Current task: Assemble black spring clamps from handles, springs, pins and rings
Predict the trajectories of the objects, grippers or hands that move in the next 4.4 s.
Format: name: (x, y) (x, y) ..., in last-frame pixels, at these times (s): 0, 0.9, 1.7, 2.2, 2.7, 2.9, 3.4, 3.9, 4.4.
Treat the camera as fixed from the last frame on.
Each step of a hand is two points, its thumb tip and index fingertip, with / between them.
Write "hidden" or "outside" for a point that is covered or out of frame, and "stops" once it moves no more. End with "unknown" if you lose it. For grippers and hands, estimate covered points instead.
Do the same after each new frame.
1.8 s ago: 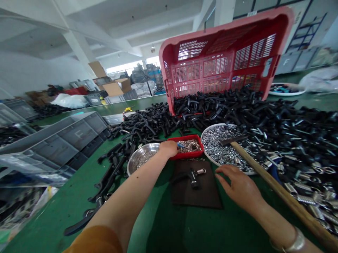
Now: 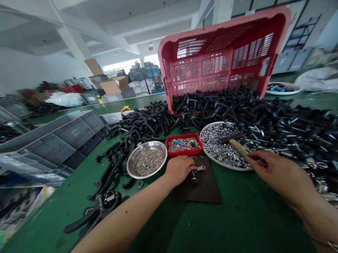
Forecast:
black clamp handle with metal spring: (192, 174) (189, 173) (187, 172) (193, 187) (193, 190) (196, 188) (204, 194) (205, 195) (204, 180)
black curved clamp handle: hidden hidden hidden hidden (106, 165) (108, 150) (189, 184) (188, 181) (190, 161)
wooden-handled hammer: (267, 172) (232, 182) (248, 154) (279, 169) stops
left hand: (196, 167)/(193, 166) (194, 188)/(187, 168) (196, 185)/(184, 165) (172, 182)/(167, 174) (104, 168)/(116, 166) (110, 153)/(115, 145) (189, 164)/(197, 170) (189, 167)/(196, 174) (193, 154)/(197, 158)
right hand: (250, 158)/(250, 156) (247, 204)/(233, 180) (252, 165)/(250, 155) (196, 166)/(197, 172) (195, 171)/(196, 175) (198, 169)/(198, 171) (205, 177)/(203, 174) (205, 175)/(204, 177) (206, 158)/(204, 162)

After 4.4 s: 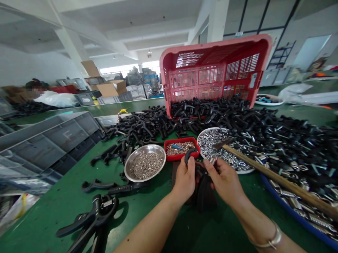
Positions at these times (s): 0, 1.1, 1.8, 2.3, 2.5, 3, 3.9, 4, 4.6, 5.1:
black clamp handle with metal spring: (204, 180) (196, 162) (190, 169) (185, 174) (185, 174) (185, 174) (185, 174) (185, 174) (188, 175) (189, 175)
black curved clamp handle: (192, 162) (191, 152) (184, 159) (178, 162) (178, 162) (178, 162) (178, 162) (178, 162) (183, 163) (186, 163)
small metal pin: hidden hidden hidden hidden (189, 146) (200, 168) (196, 164) (196, 163) (194, 164) hidden
left hand: (193, 156)/(196, 160) (189, 152)/(194, 159) (202, 183)/(189, 152) (183, 152)/(179, 150) (179, 153)/(178, 151) (172, 141)/(172, 141) (184, 164)/(184, 164) (184, 165)/(184, 164) (188, 164)/(185, 164) (188, 168)/(185, 168)
right hand: (205, 160)/(203, 164) (193, 158)/(194, 162) (192, 151)/(194, 159) (187, 146)/(189, 145) (190, 145)/(190, 145) (202, 168)/(200, 169) (200, 161)/(199, 164) (201, 161)/(198, 165) (196, 161)/(195, 162) (198, 163)/(195, 164)

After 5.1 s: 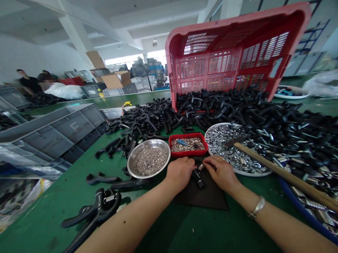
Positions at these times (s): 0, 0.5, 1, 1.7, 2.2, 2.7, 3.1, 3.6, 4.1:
black clamp handle with metal spring: (197, 177) (196, 178) (193, 178) (194, 178) (194, 170) stops
black curved clamp handle: (195, 165) (191, 167) (188, 169) (188, 167) (190, 174) (198, 185) (196, 184) stops
wooden-handled hammer: (280, 173) (278, 174) (266, 169) (271, 163) (281, 174) stops
blue-handled pick tool: (182, 142) (182, 142) (182, 142) (182, 142) (182, 142) (182, 142) (183, 143) (184, 131) (217, 158)
left hand: (195, 167)/(191, 167) (201, 192)/(195, 167) (201, 193)/(192, 157) (200, 190)/(193, 167) (194, 155)/(196, 170) (193, 167)/(188, 160) (193, 167)/(188, 158) stops
right hand: (206, 163)/(203, 163) (248, 165)/(245, 153) (265, 174)/(261, 161) (269, 167)/(265, 154) (207, 168)/(201, 163) (205, 165)/(206, 166) (187, 144)/(188, 142) (184, 134)/(185, 133) (207, 162)/(211, 160)

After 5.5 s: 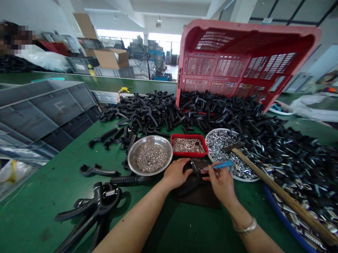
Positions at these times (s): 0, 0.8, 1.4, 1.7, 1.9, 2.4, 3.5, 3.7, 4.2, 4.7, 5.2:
blue-handled pick tool: (220, 165) (212, 161) (195, 136) (191, 136) stops
left hand: (192, 169)/(191, 158) (191, 169)/(190, 158) (160, 164)/(160, 162) (159, 158)/(159, 158) (154, 157)/(156, 159) (156, 155)/(157, 155) (192, 171)/(191, 172) (192, 171)/(191, 172) (199, 172)/(198, 176) (188, 166)/(192, 164) (187, 170)/(186, 170)
right hand: (208, 166)/(210, 166) (203, 166)/(206, 166) (191, 142)/(195, 145) (165, 152)/(164, 152) (161, 153)/(161, 154) (163, 153)/(163, 154) (212, 171)/(207, 169) (213, 174)/(204, 170) (201, 173)/(198, 172) (203, 174)/(201, 174) (202, 175)/(200, 176)

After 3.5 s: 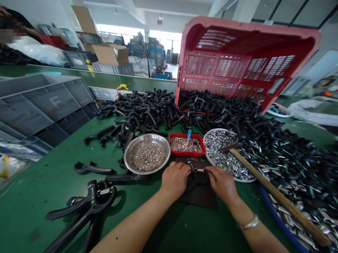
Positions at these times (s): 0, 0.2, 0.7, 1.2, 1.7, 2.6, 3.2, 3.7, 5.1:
black clamp handle with metal spring: (192, 169) (192, 168) (192, 167) (192, 168) (189, 167) (195, 172) (199, 172) stops
left hand: (189, 170)/(188, 171) (189, 171)/(188, 171) (196, 171)/(195, 176) (185, 165)/(189, 164) (184, 169)/(183, 170) (191, 169)/(195, 168) (195, 173)/(197, 172) (196, 171)/(201, 168) (196, 178)/(201, 171)
right hand: (209, 171)/(204, 168) (210, 174)/(201, 170) (198, 173)/(195, 172) (200, 174)/(198, 174) (199, 174)/(197, 175) unknown

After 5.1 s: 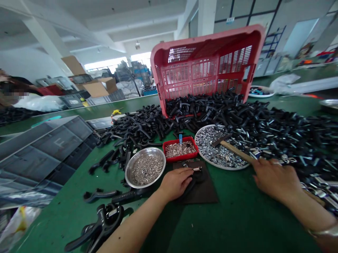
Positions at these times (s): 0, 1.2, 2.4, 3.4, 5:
black clamp handle with metal spring: (190, 170) (189, 173) (183, 176) (171, 177) (98, 222)
black curved clamp handle: (190, 185) (196, 182) (189, 182) (182, 190) (104, 227)
wooden-handled hammer: (256, 163) (248, 187) hidden (249, 179) (239, 167)
left hand: (190, 178)/(194, 171) (191, 189)/(193, 175) (188, 190)/(184, 170) (169, 176)/(180, 183) (116, 221)/(111, 207)
right hand: (253, 170)/(249, 163) (264, 206)/(252, 182) unknown

